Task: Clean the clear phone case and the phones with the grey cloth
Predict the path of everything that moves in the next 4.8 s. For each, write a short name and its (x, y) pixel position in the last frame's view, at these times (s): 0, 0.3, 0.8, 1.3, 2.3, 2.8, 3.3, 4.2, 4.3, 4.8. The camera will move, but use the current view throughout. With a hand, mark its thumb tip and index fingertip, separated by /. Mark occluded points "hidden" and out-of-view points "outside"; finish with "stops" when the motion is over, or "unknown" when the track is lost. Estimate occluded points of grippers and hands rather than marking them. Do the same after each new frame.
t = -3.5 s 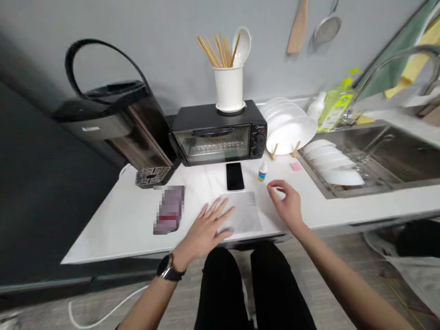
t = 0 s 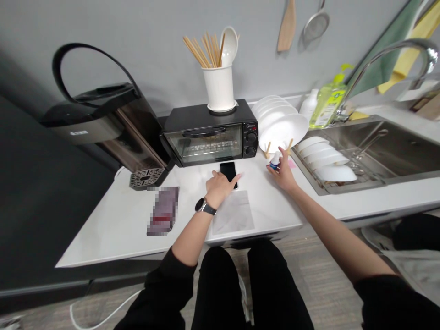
black smartphone: (229, 173) (227, 170) (232, 171) (236, 171) (236, 162) (230, 162) (215, 158) (228, 174) stops
clear phone case: (229, 174) (227, 170) (233, 171) (237, 172) (238, 163) (233, 164) (247, 176) (237, 177) (230, 173) (220, 206)
grey cleaning cloth: (232, 212) (232, 212) (232, 212) (232, 212) (232, 212) (232, 212) (232, 212) (232, 212) (232, 212) (247, 208)
left hand: (239, 175)/(222, 178) (231, 179)/(220, 170) (232, 182)/(231, 165) (235, 180)/(233, 160) (242, 173)/(228, 151) (237, 170)/(225, 151) (224, 160)/(217, 147) (225, 167)/(230, 163) (227, 178)/(226, 167) (213, 211)/(213, 198)

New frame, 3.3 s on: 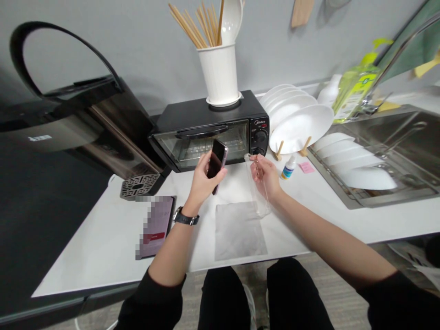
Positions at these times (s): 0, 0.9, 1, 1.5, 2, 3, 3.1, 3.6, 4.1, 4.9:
black smartphone: (217, 163) (233, 181) stops
clear phone case: (257, 186) (245, 187) (236, 183) (224, 222) (231, 224) (246, 219) (245, 219) (246, 222) (247, 220) (240, 226)
grey cleaning cloth: (239, 229) (239, 229) (239, 229) (259, 228) (238, 216) (232, 233) (238, 229) (234, 230) (231, 225) (257, 221)
left hand: (228, 167)/(219, 150) (230, 175)/(235, 169) (233, 189)/(230, 174) (216, 229)/(216, 212) (236, 240)/(218, 204) (233, 243)/(224, 204) (234, 244)/(223, 204) (233, 245)/(219, 203) (231, 245)/(222, 204) (236, 246)/(226, 205)
right hand: (259, 152)/(252, 160) (252, 157)/(246, 163) (250, 160)/(244, 164) (278, 208)/(282, 215) (241, 239)/(236, 217) (220, 273)/(223, 239) (240, 264)/(238, 238) (226, 272)/(227, 246) (212, 273)/(221, 240) (257, 247)/(254, 231)

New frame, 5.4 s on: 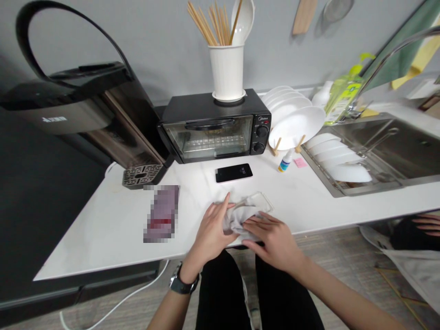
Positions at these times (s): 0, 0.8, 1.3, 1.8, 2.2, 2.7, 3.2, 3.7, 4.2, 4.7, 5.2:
grey cleaning cloth: (241, 218) (267, 202) (262, 207) (237, 216) (243, 208) (263, 201) (263, 205) (247, 212) (236, 214) (239, 213) (249, 205)
right hand: (243, 241)/(241, 227) (259, 220)/(258, 206) (264, 230)/(259, 218) (237, 252)/(235, 231) (233, 241)/(236, 215) (265, 225)/(258, 208) (270, 227)/(261, 215) (259, 244)/(249, 226) (240, 257)/(232, 230) (234, 251)/(233, 226) (238, 236)/(240, 216)

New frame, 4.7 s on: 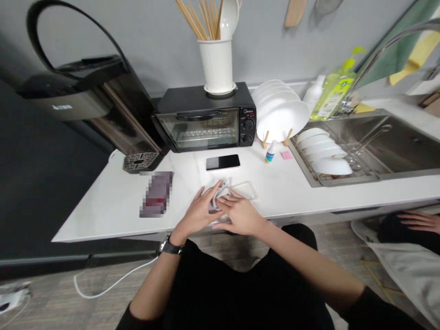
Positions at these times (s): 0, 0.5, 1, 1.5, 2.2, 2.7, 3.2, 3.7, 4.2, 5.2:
grey cleaning cloth: (221, 195) (231, 189) (243, 188) (250, 189) (229, 191) (242, 188) (252, 192) (245, 194) (224, 201) (223, 197)
right hand: (213, 225)/(215, 206) (218, 214)/(223, 198) (230, 206)/(234, 196) (242, 203)/(243, 194) (218, 216)/(222, 201) (231, 208)/(236, 195) (244, 206)/(246, 198) (244, 210)/(243, 205) (225, 225)/(224, 215) (210, 221)/(215, 207)

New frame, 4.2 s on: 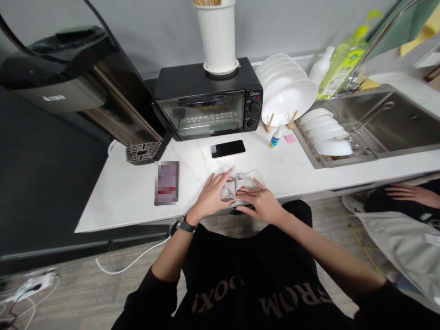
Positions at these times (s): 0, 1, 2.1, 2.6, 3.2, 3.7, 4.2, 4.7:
grey cleaning cloth: (233, 187) (233, 184) (240, 178) (255, 176) (249, 177) (253, 176) (263, 179) (255, 184)
right hand: (237, 209)/(234, 200) (222, 206)/(225, 193) (233, 199)/(234, 186) (246, 194)/(245, 183) (241, 197)/(242, 184) (249, 192)/(249, 181) (258, 192)/(256, 185) (255, 197)/(250, 191)

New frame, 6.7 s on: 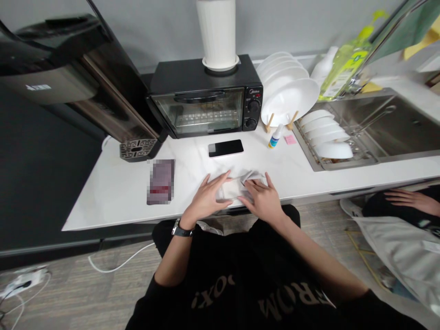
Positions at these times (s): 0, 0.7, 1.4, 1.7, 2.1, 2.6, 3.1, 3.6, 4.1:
grey cleaning cloth: (250, 181) (233, 186) (228, 188) (255, 181) (246, 187) (230, 190) (227, 189) (247, 182) (257, 181)
right hand: (239, 198)/(240, 187) (223, 210)/(226, 192) (221, 217)/(220, 203) (250, 193)/(248, 184) (244, 204)/(240, 200) (227, 217)/(223, 204) (221, 217)/(221, 199) (236, 203)/(238, 187) (255, 196)/(253, 188)

